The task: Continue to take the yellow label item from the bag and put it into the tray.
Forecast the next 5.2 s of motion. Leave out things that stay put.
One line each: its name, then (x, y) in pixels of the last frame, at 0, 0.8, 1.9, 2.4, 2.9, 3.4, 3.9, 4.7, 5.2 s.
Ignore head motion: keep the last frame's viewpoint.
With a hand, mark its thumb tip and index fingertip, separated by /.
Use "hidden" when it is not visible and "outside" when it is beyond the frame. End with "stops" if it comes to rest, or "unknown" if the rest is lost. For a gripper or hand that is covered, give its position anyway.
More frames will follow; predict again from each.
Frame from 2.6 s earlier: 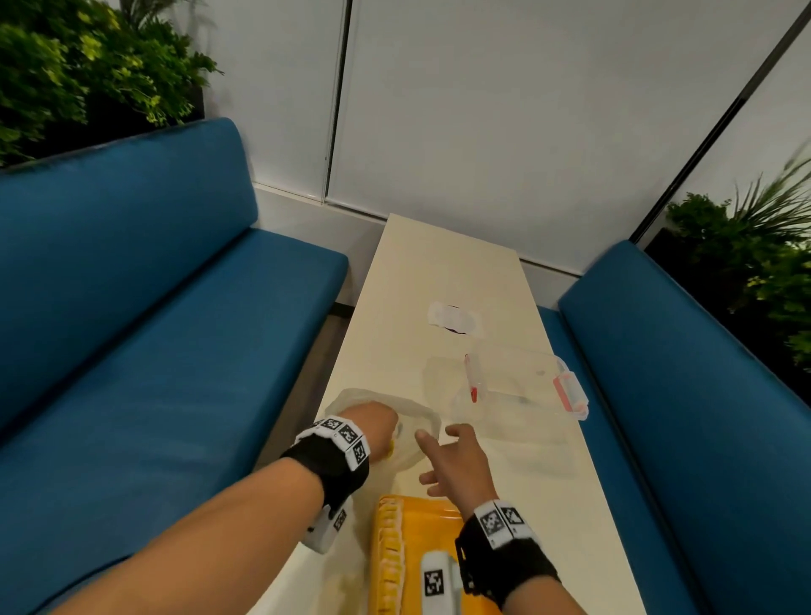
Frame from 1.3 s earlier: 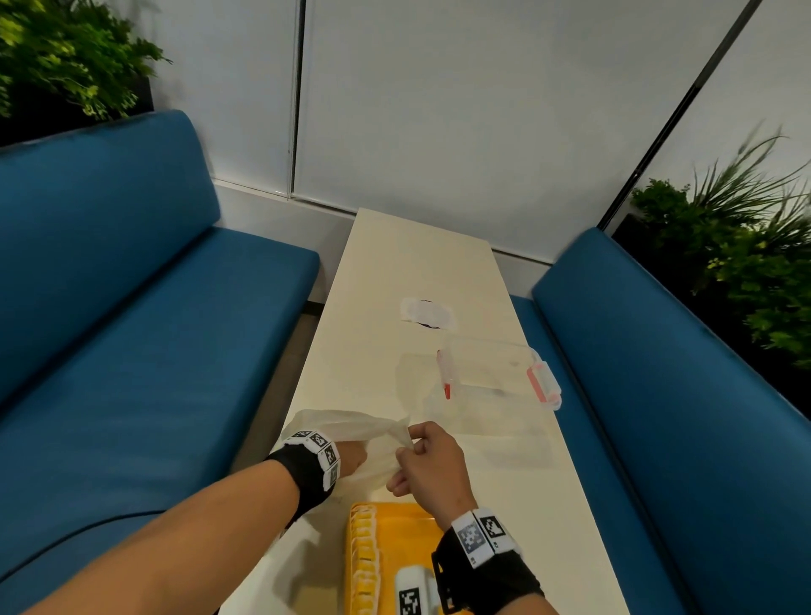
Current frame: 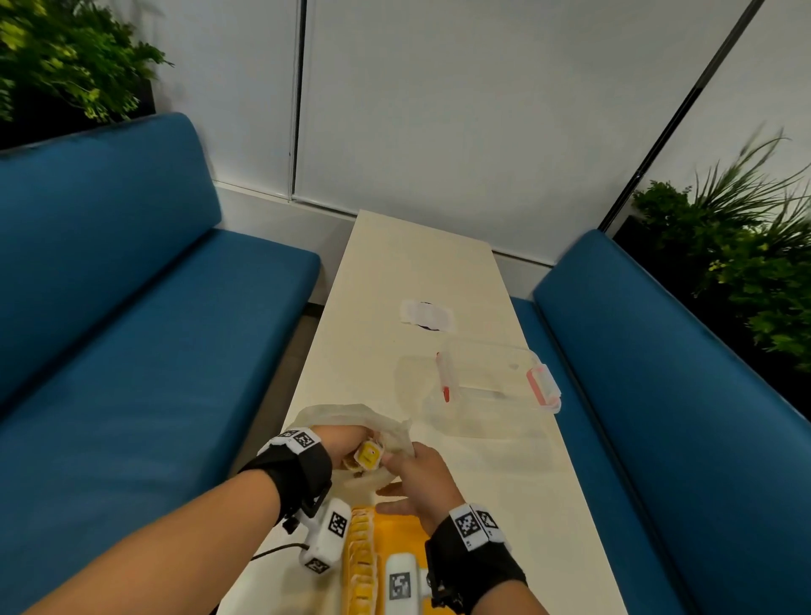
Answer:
bunch of yellow-label tea bags: (367, 455) hidden (343, 468) (369, 496) (359, 515) (357, 504) (357, 497) (351, 487) (345, 490)
translucent plastic bag: (352, 435) (346, 440) (337, 435) (321, 460) stops
yellow-label tea bag: hidden hidden hidden hidden hidden hidden (381, 470) (412, 442) (422, 469)
left hand: (370, 441)/(373, 447) (382, 440)/(372, 450) (374, 442)/(380, 439) (387, 447)/(404, 472) (386, 454)/(398, 488) (380, 457)/(397, 491) (372, 453)/(397, 486) (365, 453)/(389, 470) (363, 457)/(383, 471)
right hand: (383, 457)/(380, 456) (385, 448)/(374, 440) (382, 434)/(396, 428) (402, 478)/(390, 452) (384, 496)/(372, 488) (392, 476)/(381, 475) (390, 474)/(385, 463) (421, 443)/(421, 440) (430, 468)/(430, 468)

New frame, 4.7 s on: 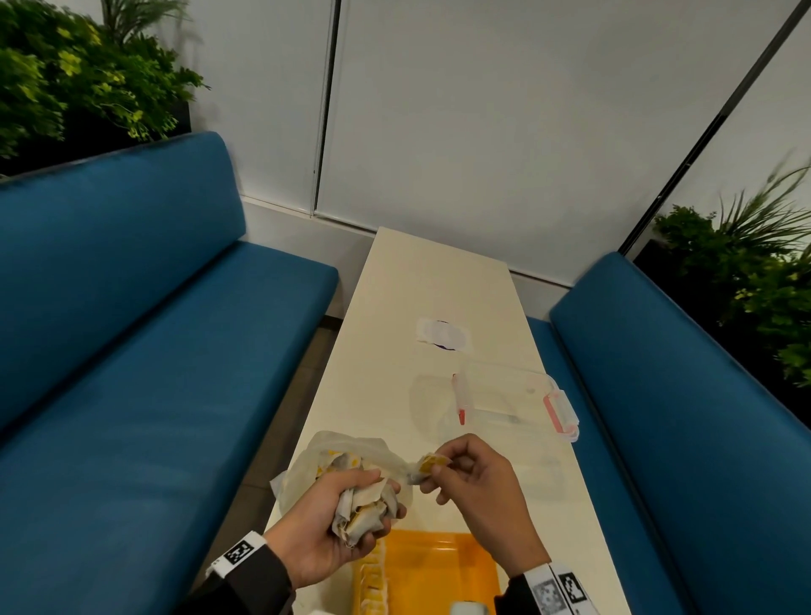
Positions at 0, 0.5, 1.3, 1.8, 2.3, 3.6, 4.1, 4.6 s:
bunch of yellow-label tea bags: (366, 510) (360, 513) (346, 602) (345, 609) (348, 607) (363, 586) (348, 588) (339, 591)
yellow-label tea bag: (428, 467) (438, 495) outside outside outside hidden hidden hidden
yellow-label tea bag: hidden hidden hidden hidden hidden hidden (403, 532) (404, 559)
left hand: (381, 475)/(405, 494) (379, 480)/(399, 496) (369, 576)/(384, 591) (365, 582)/(382, 598) (368, 578)/(385, 596) (382, 541)/(394, 580) (373, 548)/(385, 573) (362, 553)/(374, 573)
right hand: (438, 469)/(437, 465) (446, 495)/(446, 495) outside outside outside (393, 565)/(383, 565) (421, 530)/(416, 533) (414, 547)/(406, 547)

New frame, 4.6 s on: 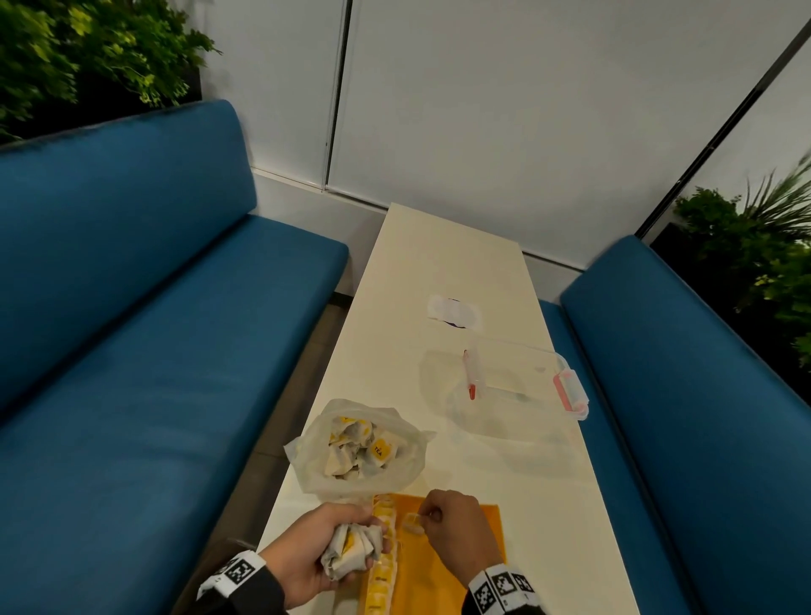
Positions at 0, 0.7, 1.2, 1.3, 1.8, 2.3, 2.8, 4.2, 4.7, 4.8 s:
bunch of yellow-label tea bags: (352, 548) (352, 548) (353, 547) (353, 547) (363, 539) (373, 538) (373, 541) (362, 533) stops
yellow-label tea bag: (413, 522) (405, 513) (404, 513) (404, 513) (400, 511) hidden hidden (405, 509) stops
yellow-label tea bag: hidden hidden hidden hidden hidden (386, 527) (389, 534) (421, 535) (410, 524) (410, 522)
left hand: (374, 514)/(385, 534) (370, 514)/(383, 532) (371, 512)/(384, 531) (370, 511)/(384, 530) (378, 490)/(395, 522) (393, 492)/(406, 514) (396, 495)/(409, 519) (381, 501)/(397, 517) stops
right hand: (423, 512)/(416, 512) (418, 498)/(420, 498) (409, 508)/(408, 510) (407, 511)/(406, 503) (423, 521)/(402, 518) (379, 540)/(382, 517) (393, 533)/(381, 524) (436, 540)/(430, 532) (419, 533)/(411, 526) (416, 534)/(411, 526)

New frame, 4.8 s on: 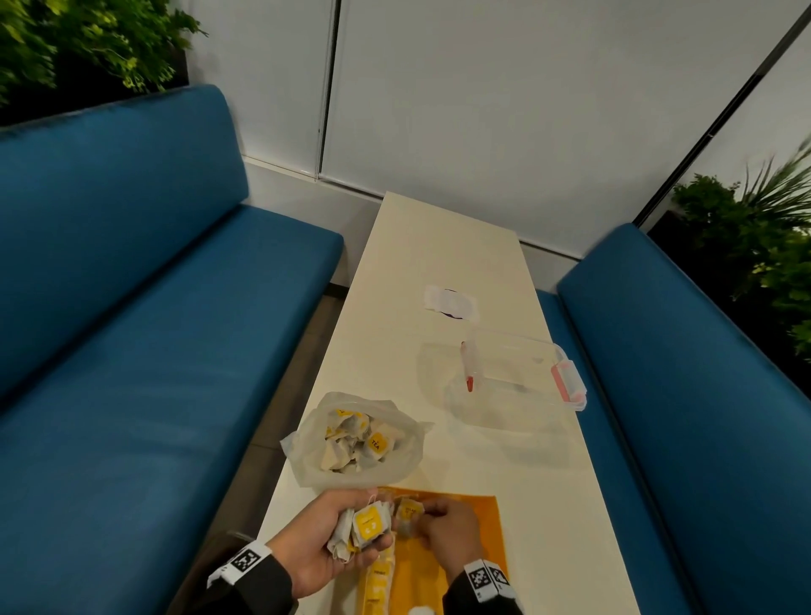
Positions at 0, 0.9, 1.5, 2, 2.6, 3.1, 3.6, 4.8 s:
bunch of yellow-label tea bags: (359, 530) (359, 532) (362, 537) (354, 549) (352, 545) (346, 546) (347, 544) (367, 534)
yellow-label tea bag: (370, 522) (370, 524) (381, 532) (384, 525) (417, 511) (412, 542) (405, 521) hidden
left hand: (378, 496)/(395, 511) (380, 498)/(397, 518) (389, 501)/(400, 520) (387, 534)/(400, 530) (383, 527)/(389, 520) (373, 526)/(380, 521) (377, 524)/(380, 523) (390, 530)/(401, 514)
right hand: (414, 527)/(410, 519) (420, 526)/(415, 517) (390, 538)/(387, 526) (388, 535)/(392, 526) (425, 515)/(429, 513) (422, 542)/(422, 537) (410, 533)/(413, 535) (391, 526)/(389, 520)

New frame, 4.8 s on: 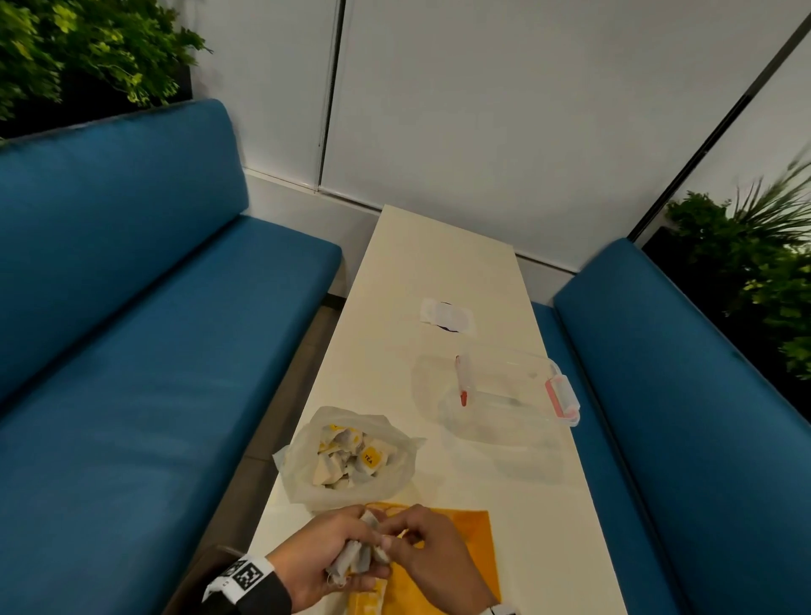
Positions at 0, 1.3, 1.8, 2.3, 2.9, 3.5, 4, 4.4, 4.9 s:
bunch of yellow-label tea bags: (357, 552) (375, 538) (371, 544) (361, 547) (353, 550) (357, 555) (351, 557) stops
yellow-label tea bag: hidden (392, 527) (393, 538) (395, 550) (411, 531) (430, 522) (433, 525) (430, 531) (444, 549)
yellow-label tea bag: hidden hidden hidden hidden (374, 523) (382, 525) (389, 524) stops
left hand: (381, 547)/(392, 531) (389, 551)/(387, 532) (385, 556)/(383, 535) (371, 560)/(377, 535) (379, 534)/(390, 518) (388, 539)/(385, 536) (382, 531)/(377, 531) (389, 532)/(376, 529) (384, 534)/(390, 530)
right hand: (382, 543)/(380, 537) (396, 533)/(392, 530) (395, 547)/(390, 538) (397, 541)/(391, 546) (420, 525)/(405, 522) (437, 521)/(420, 516) (428, 502)/(421, 509) (427, 507)/(417, 510) (413, 509)/(406, 516)

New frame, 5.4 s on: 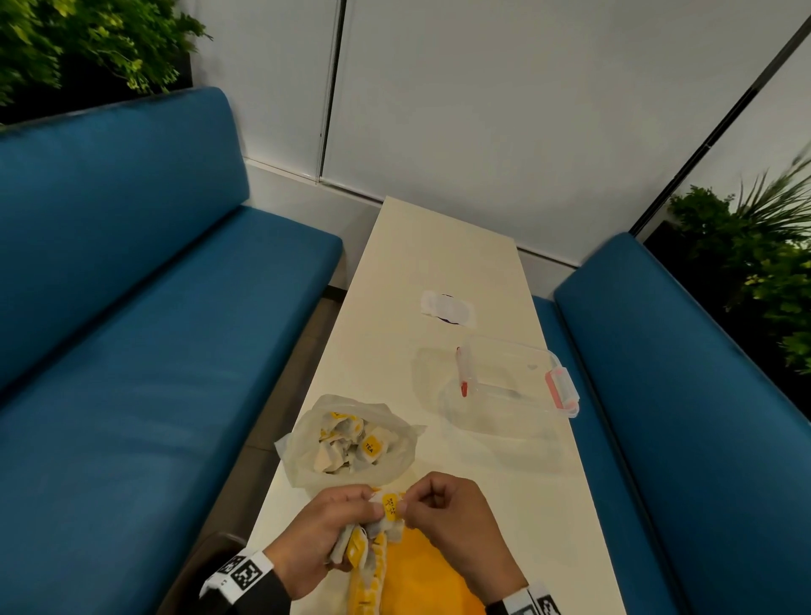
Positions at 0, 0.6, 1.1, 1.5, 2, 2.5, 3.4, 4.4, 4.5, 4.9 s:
bunch of yellow-label tea bags: (355, 541) (374, 528) (366, 538) (353, 524) (350, 530) (352, 536) (349, 557) stops
yellow-label tea bag: hidden hidden hidden (439, 526) (425, 548) (416, 544) (400, 538) (396, 540) (396, 539) hidden
yellow-label tea bag: (392, 508) (390, 512) (390, 515) (374, 503) (371, 505) (373, 515) (369, 535) (370, 536) (368, 535) (377, 524)
left hand: (386, 511)/(382, 516) (404, 518)/(379, 529) (395, 500)/(386, 516) (381, 489)/(377, 508) (371, 511)/(376, 518) (381, 532)/(386, 536) (379, 546)/(385, 546) (378, 541)/(384, 546) (378, 540)/(385, 545) (388, 515)/(393, 534)
right hand: (401, 505)/(404, 510) (403, 499)/(402, 506) (398, 513)/(391, 504) (428, 497)/(427, 495) (413, 545)/(423, 528) (429, 523)/(435, 526) (413, 544)/(404, 537) (397, 535)/(404, 534) (402, 533)/(407, 529) (383, 522)/(389, 522)

